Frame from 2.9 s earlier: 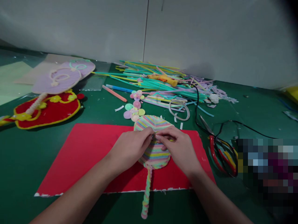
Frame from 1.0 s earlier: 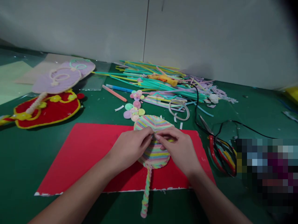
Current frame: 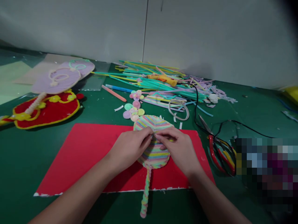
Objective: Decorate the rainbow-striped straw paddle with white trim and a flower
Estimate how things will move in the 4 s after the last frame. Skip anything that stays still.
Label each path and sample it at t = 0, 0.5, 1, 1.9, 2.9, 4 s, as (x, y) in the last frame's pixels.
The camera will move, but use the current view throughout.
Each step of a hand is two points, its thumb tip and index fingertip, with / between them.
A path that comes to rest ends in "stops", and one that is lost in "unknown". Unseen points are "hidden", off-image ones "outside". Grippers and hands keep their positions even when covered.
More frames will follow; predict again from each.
right hand: (158, 135)/(155, 135) (158, 135)/(155, 135) (158, 135)/(156, 136) (159, 136)/(155, 142) stops

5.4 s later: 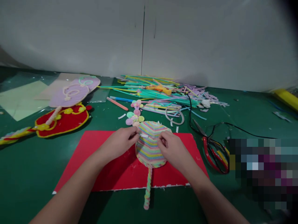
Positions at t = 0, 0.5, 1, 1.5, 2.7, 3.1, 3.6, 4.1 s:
small white backing strip: (144, 136) (118, 108) (111, 114) (105, 120) stops
left hand: (139, 135)/(139, 140) (115, 113)/(117, 116) (104, 115)/(105, 120) (135, 129)/(139, 125) (148, 150)/(155, 139) (147, 148)/(153, 139) (146, 146)/(152, 139) (144, 141)/(151, 137)
right hand: (159, 140)/(162, 145) (159, 140)/(161, 146) (159, 139)/(161, 145) (159, 140)/(161, 145) (158, 137)/(163, 139) (159, 137)/(163, 138) (162, 132)/(159, 137) (160, 135)/(155, 139)

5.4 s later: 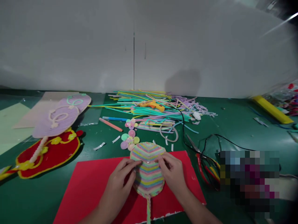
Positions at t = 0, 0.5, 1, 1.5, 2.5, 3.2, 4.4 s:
left hand: (134, 169)/(142, 163) (134, 169)/(142, 164) (134, 170)/(142, 165) (139, 179)/(149, 166) (141, 181)/(152, 166) (141, 181)/(153, 166) (141, 181)/(151, 168)
right hand: (159, 157)/(156, 165) (157, 165)/(157, 165) (157, 166)/(156, 165) (162, 170)/(154, 164) (157, 158)/(154, 162) (157, 158)/(154, 163) (162, 175)/(155, 166)

